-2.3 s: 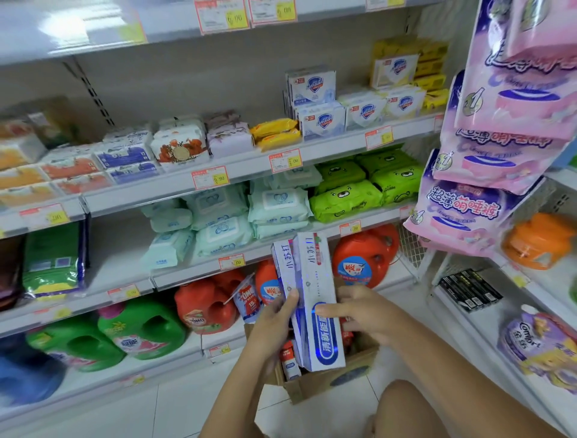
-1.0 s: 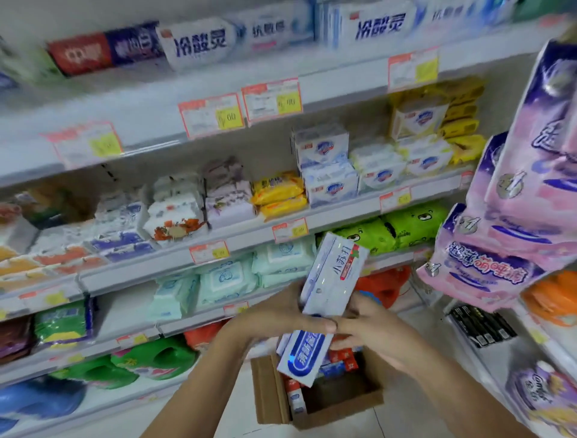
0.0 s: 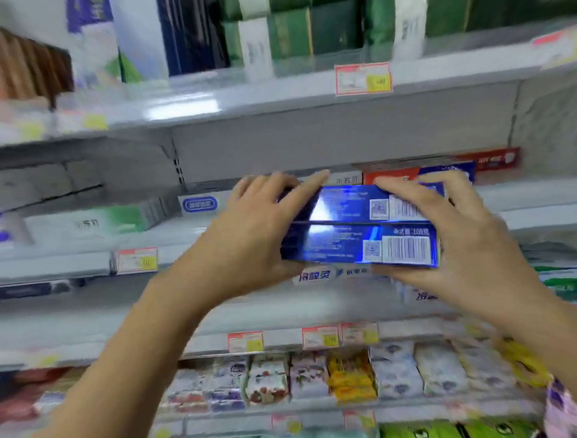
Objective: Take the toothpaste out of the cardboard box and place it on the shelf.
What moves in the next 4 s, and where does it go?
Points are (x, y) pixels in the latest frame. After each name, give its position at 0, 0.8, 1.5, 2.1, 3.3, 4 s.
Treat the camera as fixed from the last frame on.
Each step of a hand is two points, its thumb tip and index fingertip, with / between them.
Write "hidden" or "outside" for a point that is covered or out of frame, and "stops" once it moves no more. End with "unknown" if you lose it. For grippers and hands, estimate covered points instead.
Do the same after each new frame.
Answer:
pair of white and blue toothpaste boxes: (361, 226) (219, 208) (216, 209) (211, 207) hidden hidden
left hand: (309, 258)/(319, 174) (187, 221)/(162, 229) (184, 228)/(184, 219) (178, 214)/(169, 196) outside outside
right hand: (373, 269)/(377, 182) (239, 217)/(251, 179) (246, 218)/(259, 203) (241, 191)/(255, 173) outside outside

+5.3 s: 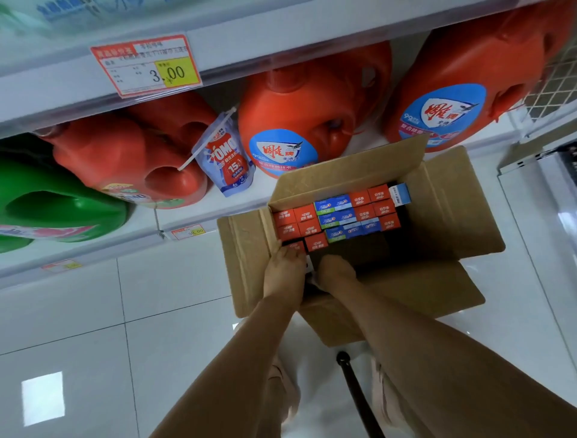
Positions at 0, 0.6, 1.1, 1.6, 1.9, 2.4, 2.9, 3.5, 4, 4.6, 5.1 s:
white Mint Cool toothpaste box: (305, 265) (305, 264) (326, 256) (312, 371) outside hidden hidden hidden hidden hidden hidden
white Mint Cool toothpaste box: (315, 284) (391, 247) (442, 237) hidden hidden hidden hidden hidden hidden hidden hidden
left hand: (301, 262)/(303, 245) (303, 267)/(298, 242) (325, 252)/(307, 235) (197, 232)/(299, 214) unknown
right hand: (310, 276)/(320, 272) (395, 243)/(407, 241) (454, 213)/(462, 201) unknown

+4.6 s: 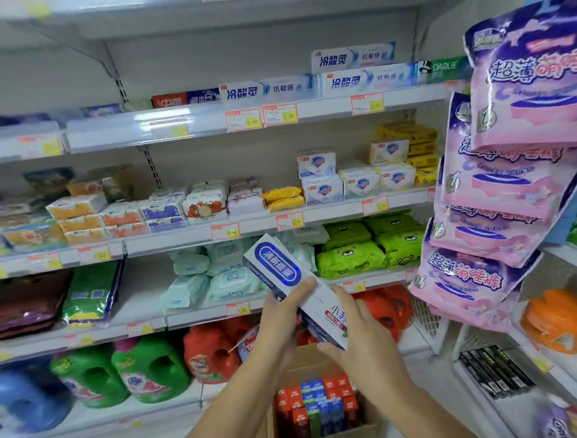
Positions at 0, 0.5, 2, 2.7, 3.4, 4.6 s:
white Mint Cool toothpaste box: (300, 291) (296, 268) (199, 48) outside outside outside
white Mint Cool toothpaste box: (290, 302) hidden hidden hidden outside outside
left hand: (318, 283)/(310, 283) (308, 253)/(306, 262) (184, 35)/(201, 44) outside outside outside
right hand: (311, 340)/(331, 278) (293, 299)/(300, 258) (213, 58)/(216, 58) outside outside outside

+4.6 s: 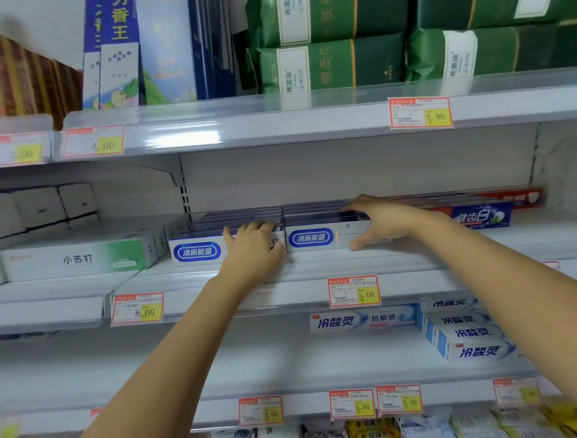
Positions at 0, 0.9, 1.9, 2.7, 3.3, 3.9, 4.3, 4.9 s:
white Mint Cool toothpaste box: (339, 236) (327, 229) (223, 252) (235, 254) (234, 254) (229, 253) (218, 269) hidden
white Mint Cool toothpaste box: (332, 219) (323, 210) (225, 234) (241, 210) (239, 209) (237, 210) (237, 210) hidden
left hand: (277, 237)/(274, 217) (214, 249)/(201, 229) (172, 260)/(192, 236) (187, 262)/(188, 241) (200, 269)/(199, 255) (197, 259)/(181, 227) outside outside
right hand: (349, 248)/(339, 208) (357, 244)/(333, 215) (247, 265)/(246, 228) (257, 202)/(261, 193) (269, 195)/(284, 190) (283, 198)/(291, 197) (320, 402)/outside outside

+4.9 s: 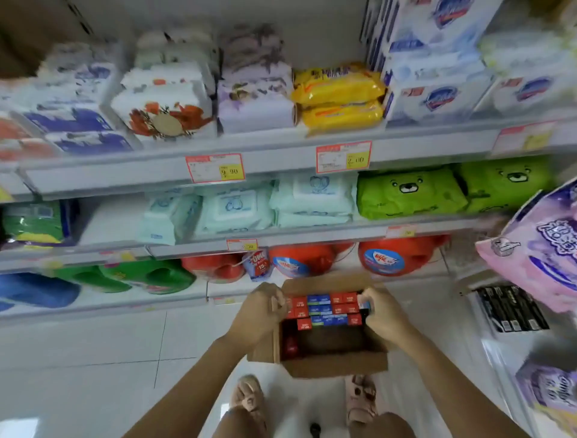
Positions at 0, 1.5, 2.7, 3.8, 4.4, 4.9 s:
pair of red toothpaste boxes: (298, 312) (293, 313) (366, 412) outside (465, 414) outside
left hand: (285, 307)/(283, 307) (279, 336)/(273, 309) (382, 399)/(345, 364) outside (425, 389)/(423, 354) outside
right hand: (368, 315)/(359, 306) (300, 331)/(298, 319) (354, 396)/(361, 341) outside/(476, 389) (505, 350)/(438, 299) outside

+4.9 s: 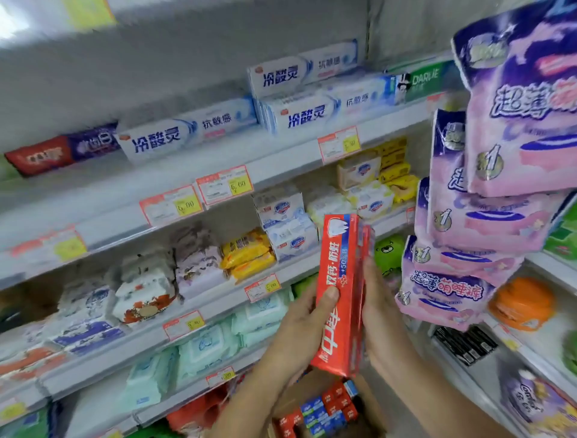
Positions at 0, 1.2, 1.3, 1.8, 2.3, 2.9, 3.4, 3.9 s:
pair of red toothpaste boxes: (343, 294) outside outside outside outside outside outside hidden
left hand: (340, 293)/(343, 282) outside outside outside outside outside outside (278, 284)/(263, 297)
right hand: (366, 260)/(343, 256) outside outside outside outside outside outside (301, 278)/(315, 278)

